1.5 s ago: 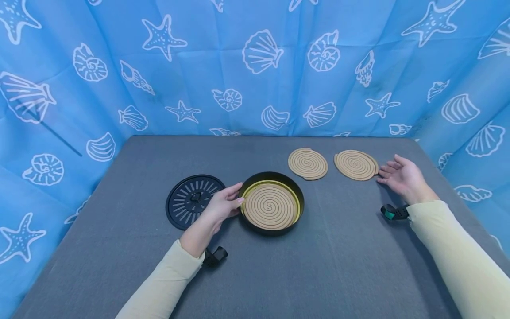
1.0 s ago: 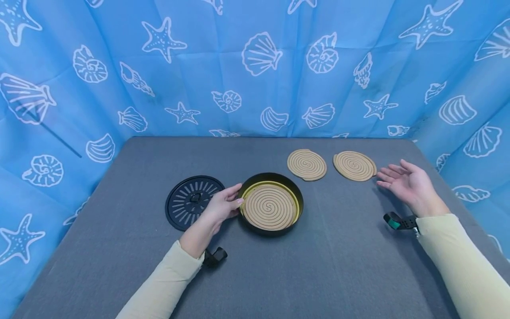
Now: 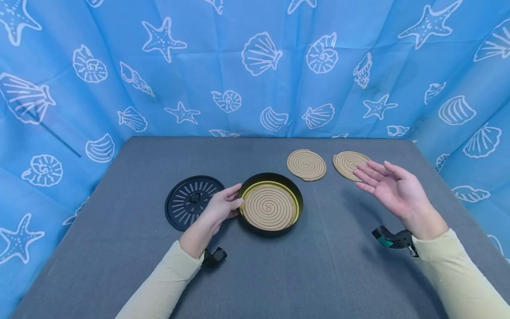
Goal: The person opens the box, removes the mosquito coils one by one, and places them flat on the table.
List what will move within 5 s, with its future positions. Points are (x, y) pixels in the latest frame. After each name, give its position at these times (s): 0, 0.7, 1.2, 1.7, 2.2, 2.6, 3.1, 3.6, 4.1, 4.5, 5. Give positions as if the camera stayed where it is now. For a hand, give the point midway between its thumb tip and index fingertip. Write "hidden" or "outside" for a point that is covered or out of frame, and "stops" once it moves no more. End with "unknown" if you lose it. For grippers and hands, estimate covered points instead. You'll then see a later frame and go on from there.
right hand: (380, 162) (349, 168) (327, 175) (302, 186) (291, 180) (285, 180) (281, 184) (280, 184) (284, 176) (281, 177) (278, 183)

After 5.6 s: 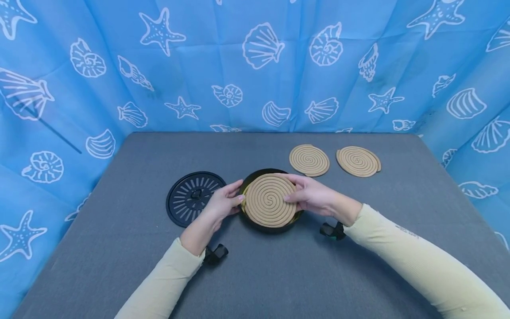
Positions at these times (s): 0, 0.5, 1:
tan spiral mosquito coil: (270, 199) (284, 190) (300, 184)
right hand: (284, 187) (300, 178) (318, 171)

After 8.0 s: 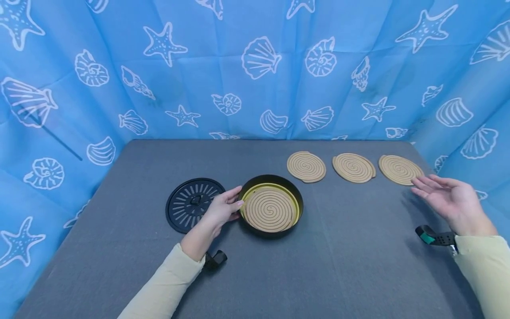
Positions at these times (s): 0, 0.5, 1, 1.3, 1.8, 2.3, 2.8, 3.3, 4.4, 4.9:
right hand: (436, 176) (413, 169) (386, 170) (369, 170) (338, 181) (313, 185) (296, 180) (285, 183) (281, 181) (280, 182)

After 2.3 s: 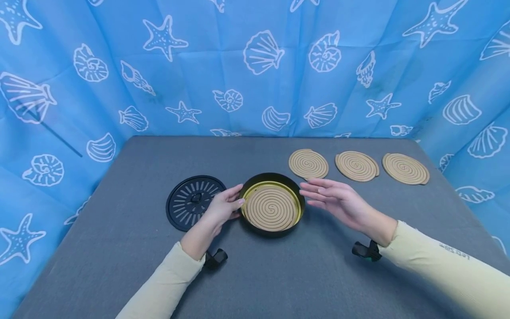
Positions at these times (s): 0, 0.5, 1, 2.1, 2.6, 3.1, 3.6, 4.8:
tan spiral mosquito coil: (271, 208) (271, 208) (271, 208) (270, 208) (270, 206) (270, 207) (271, 205) (329, 191)
right hand: (316, 184) (298, 179) (287, 181) (283, 180) (282, 181) (282, 181) (283, 183) (344, 165)

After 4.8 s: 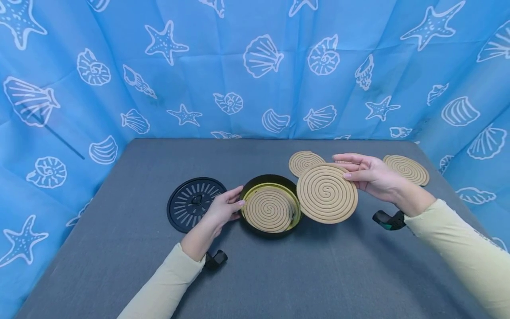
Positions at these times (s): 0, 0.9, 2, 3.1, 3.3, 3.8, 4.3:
tan spiral mosquito coil: (328, 192) (336, 205) (327, 212) stops
right hand: (343, 167) (349, 183) (336, 186) (325, 174) (317, 175) (298, 182) (289, 181)

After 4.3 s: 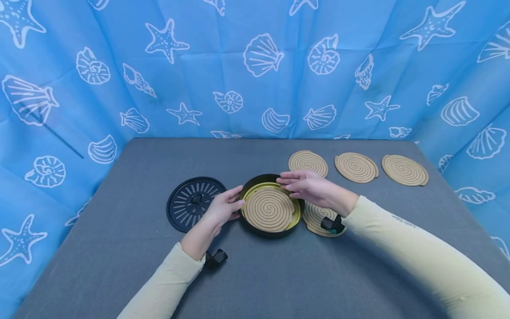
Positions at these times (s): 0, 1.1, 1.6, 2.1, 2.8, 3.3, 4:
tan spiral mosquito coil: (269, 209) (269, 209) (270, 208) (269, 207) (268, 208) (275, 204) (314, 198)
right hand: (289, 181) (283, 183) (283, 179) (276, 183) (277, 188) (287, 183) (324, 174)

